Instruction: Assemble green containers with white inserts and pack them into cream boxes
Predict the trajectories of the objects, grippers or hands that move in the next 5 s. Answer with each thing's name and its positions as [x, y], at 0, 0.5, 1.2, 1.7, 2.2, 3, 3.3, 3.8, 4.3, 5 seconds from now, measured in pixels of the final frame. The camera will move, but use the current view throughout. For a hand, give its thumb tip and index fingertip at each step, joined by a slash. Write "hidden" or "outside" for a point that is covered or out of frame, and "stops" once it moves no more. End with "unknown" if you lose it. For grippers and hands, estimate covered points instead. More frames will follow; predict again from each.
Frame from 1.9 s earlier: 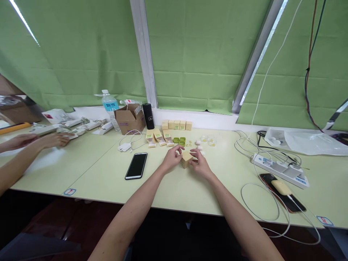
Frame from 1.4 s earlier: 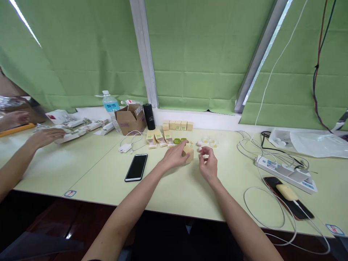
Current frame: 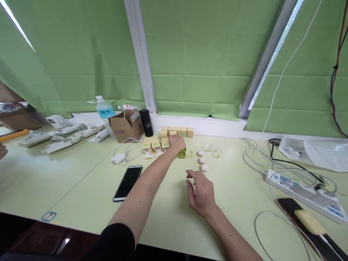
green container: [182, 155] [182, 155] [182, 155] [181, 156] [180, 171] [181, 180] [181, 180] [186, 164] [187, 166] [188, 170]
small yellow plastic piece: hidden hidden hidden hidden hidden hidden [190, 161] [198, 164] [192, 167] hidden
left hand: [182, 145]/[180, 143] [179, 143]/[176, 137] [177, 165]/[179, 163] [176, 163]/[179, 161] [174, 176]/[175, 178] [178, 185]/[184, 175] [179, 187]/[185, 176] [189, 172]/[186, 161] [188, 172]/[187, 161] [190, 174]/[189, 164]
right hand: [190, 182]/[185, 173] [191, 181]/[186, 172] [187, 185]/[186, 187] [187, 184]/[184, 186] [187, 184]/[185, 185] [190, 156]/[187, 157] [189, 160]/[188, 162] [200, 164]/[202, 162] [192, 166]/[193, 164] [194, 169]/[189, 169]

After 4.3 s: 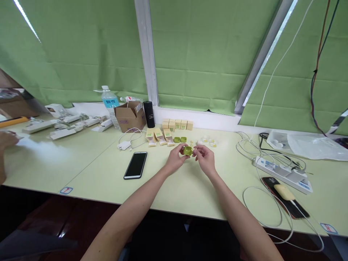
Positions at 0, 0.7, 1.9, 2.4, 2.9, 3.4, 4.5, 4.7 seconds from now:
left hand: [188, 157]/[188, 147] [190, 158]/[190, 149] [192, 158]/[191, 149] [192, 157]/[190, 146] [188, 150]/[188, 152] [189, 150]/[187, 154] stops
right hand: [193, 149]/[194, 149] [194, 153]/[190, 153] [194, 154]/[191, 153] [191, 156]/[191, 147] [193, 155]/[191, 153] [194, 157]/[189, 153] stops

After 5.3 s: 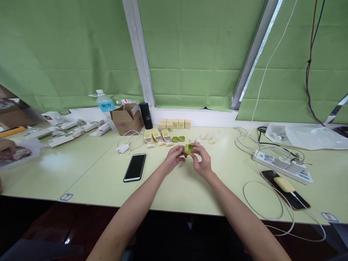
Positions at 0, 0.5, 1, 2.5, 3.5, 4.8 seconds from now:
white rounded insert: hidden hidden [201, 152] [194, 153] [191, 150] [189, 154]
left hand: [184, 149]/[185, 150] [190, 155]/[186, 145] [187, 153]/[183, 144] [190, 157]/[189, 148] [191, 154]/[188, 144] [191, 153]/[192, 148]
right hand: [192, 154]/[191, 151] [190, 152]/[196, 145] [205, 150]/[204, 146] [192, 151]/[190, 151] [190, 150]/[189, 152] [191, 156]/[187, 151]

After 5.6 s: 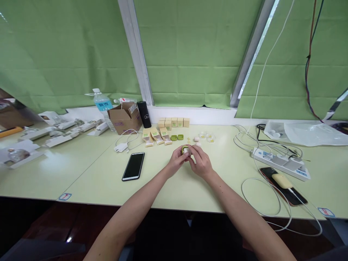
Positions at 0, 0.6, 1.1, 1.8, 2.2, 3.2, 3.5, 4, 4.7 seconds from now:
green container: [185, 150] [185, 150] [181, 145] [180, 145] [179, 145] [185, 148] [184, 149] [186, 148] [188, 149]
white rounded insert: [186, 152] [185, 151] [185, 147] [184, 144] [184, 143] [188, 148] [189, 149] [189, 148] hidden
clear lid with yellow center: [210, 139] [210, 139] [210, 139] [211, 141] [210, 141] [193, 149] stops
left hand: [190, 153]/[191, 147] [190, 154]/[191, 147] [185, 151]/[183, 141] [185, 152]/[181, 141] [184, 150]/[180, 140] [185, 153]/[186, 142] [185, 154]/[186, 142] [186, 153]/[186, 143] [185, 151]/[185, 147]
right hand: [190, 156]/[186, 147] [190, 155]/[185, 148] [199, 150]/[198, 142] [212, 144]/[212, 142] [209, 139]/[214, 138] [194, 146]/[189, 146] [193, 150]/[189, 145] [191, 154]/[190, 145] [190, 156]/[189, 147]

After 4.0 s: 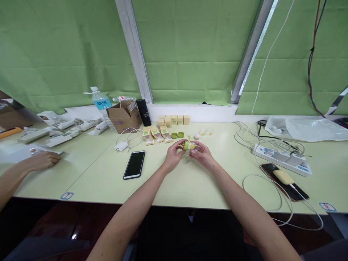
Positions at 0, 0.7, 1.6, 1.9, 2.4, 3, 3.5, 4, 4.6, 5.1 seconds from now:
green container: [186, 146] [188, 146] [186, 152] [186, 154] stops
clear lid with yellow center: [192, 146] [192, 148] [187, 157] [187, 159] [186, 158] hidden hidden hidden hidden hidden
cream box with green label: [164, 132] [164, 132] [164, 132] [164, 131] [164, 129] [195, 136] [191, 141] [184, 142] [187, 144] [188, 142]
left hand: [187, 151]/[186, 140] [186, 148]/[185, 144] [171, 145]/[170, 139] [170, 146]/[168, 139] [165, 141]/[162, 133] [186, 150]/[188, 138] [185, 149]/[180, 138] [180, 145]/[182, 140] [185, 149]/[185, 140] [183, 151]/[186, 140]
right hand: [191, 152]/[191, 143] [191, 153]/[189, 145] [185, 159]/[188, 152] [184, 160]/[189, 152] [190, 150]/[192, 142] [195, 142]/[202, 136] [190, 148]/[199, 140] [188, 153]/[188, 142] [190, 149]/[191, 142] [190, 147]/[193, 142]

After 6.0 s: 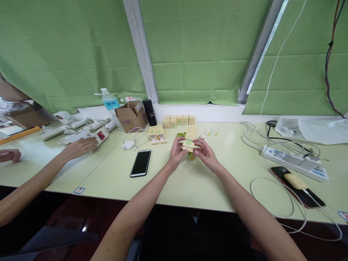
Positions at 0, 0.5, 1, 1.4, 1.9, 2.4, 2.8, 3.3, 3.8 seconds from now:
cream box with green label: [189, 143] [189, 143] [191, 143] [191, 143] [189, 139] [188, 139] [179, 143] [181, 148] [184, 147]
left hand: [188, 150]/[185, 140] [189, 149]/[186, 141] [190, 149]/[187, 142] [191, 149]/[187, 145] [188, 149]/[182, 139] [189, 148]/[181, 136] [181, 148]/[176, 137] [181, 154]/[181, 140] [184, 150]/[178, 138]
right hand: [195, 151]/[194, 143] [194, 153]/[194, 143] [194, 151]/[196, 143] [194, 150]/[196, 144] [190, 157]/[187, 146] [190, 159]/[190, 143] [194, 151]/[191, 148] [194, 152]/[191, 153] [197, 152]/[195, 153]

